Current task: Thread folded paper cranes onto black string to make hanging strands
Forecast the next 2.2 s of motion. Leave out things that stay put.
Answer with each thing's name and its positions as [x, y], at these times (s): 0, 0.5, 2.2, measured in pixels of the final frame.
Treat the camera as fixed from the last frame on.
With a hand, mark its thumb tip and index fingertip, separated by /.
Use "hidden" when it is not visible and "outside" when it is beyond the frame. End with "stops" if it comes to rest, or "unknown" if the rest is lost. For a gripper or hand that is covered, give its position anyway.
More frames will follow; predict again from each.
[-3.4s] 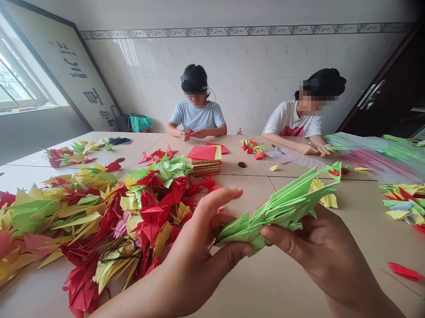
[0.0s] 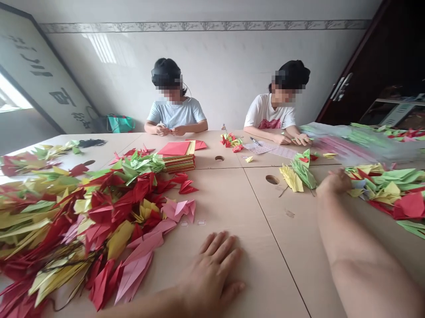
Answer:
left hand: [242, 290]/[245, 250] [245, 294]/[244, 257] [221, 216]/[231, 192]

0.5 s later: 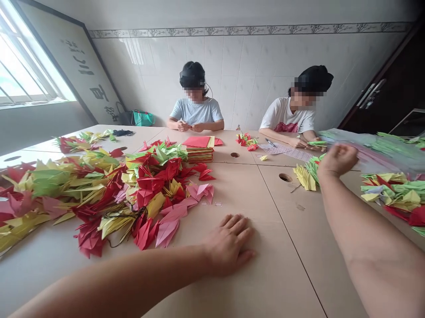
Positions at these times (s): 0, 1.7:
left hand: [256, 256]/[256, 232] [240, 194]/[250, 174]

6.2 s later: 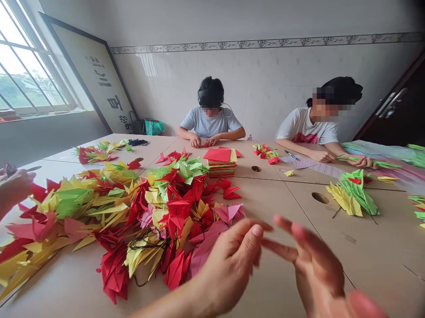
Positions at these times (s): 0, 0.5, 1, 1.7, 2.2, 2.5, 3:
strand of pink paper cranes: [211, 236] [218, 231] [241, 258] [238, 273] [239, 269] [239, 271] [246, 267]
left hand: [259, 225]/[269, 233] [222, 272]/[232, 240] [242, 300]/[264, 277] [237, 273]/[241, 243] [253, 299]/[248, 248] [255, 299]/[253, 252] [261, 301]/[258, 255]
right hand: [250, 276]/[269, 237] [233, 232]/[225, 212] [276, 258]/[263, 251] [253, 219]/[241, 217] [300, 262]/[290, 231] [294, 256]/[289, 230] [299, 248]/[290, 232]

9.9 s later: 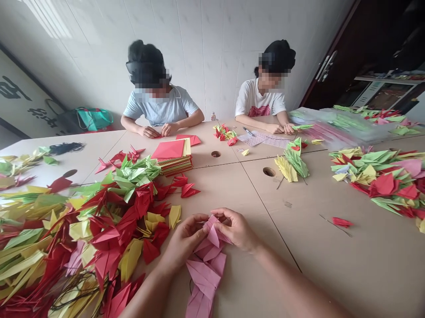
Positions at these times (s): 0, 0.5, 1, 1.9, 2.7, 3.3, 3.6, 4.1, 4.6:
left hand: [209, 226]/[210, 219] [212, 227]/[213, 220] [212, 229]/[214, 223] [209, 229]/[210, 223] [202, 223]/[202, 215] [201, 221]/[197, 219] [205, 224]/[204, 211] [202, 223]/[199, 220] [202, 219]/[203, 215]
right hand: [214, 222]/[210, 213] [213, 222]/[209, 214] [213, 224]/[209, 215] [215, 229]/[208, 222] [215, 226]/[214, 229] [219, 220]/[218, 222] [215, 219]/[214, 223] [210, 210]/[212, 220] [212, 211]/[214, 219]

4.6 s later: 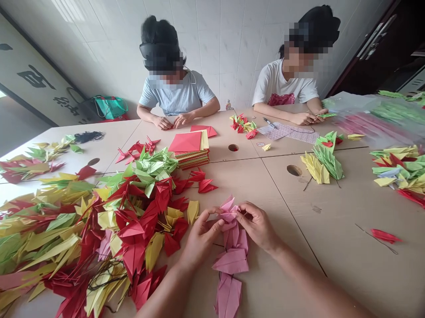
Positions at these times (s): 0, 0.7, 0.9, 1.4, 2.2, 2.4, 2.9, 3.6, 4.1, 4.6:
strand of pink paper cranes: [231, 256] [230, 257] [230, 257] [231, 261] [230, 263] [230, 264] [230, 266] [232, 271] stops
left hand: [225, 220]/[225, 215] [226, 224]/[222, 212] [217, 216]/[217, 210] [217, 219]/[220, 216] [223, 220]/[220, 218] [223, 220]/[220, 211] [223, 224]/[222, 210] [232, 228]/[223, 231] [228, 224]/[226, 230] [228, 223]/[223, 231]
right hand: [234, 211]/[236, 219] [230, 221]/[228, 224] [230, 221]/[227, 222] [233, 211]/[233, 211] [231, 214]/[233, 225] [231, 216]/[230, 222] [232, 217]/[235, 225] [231, 225]/[239, 229] [232, 221]/[236, 227] [232, 221]/[234, 226]

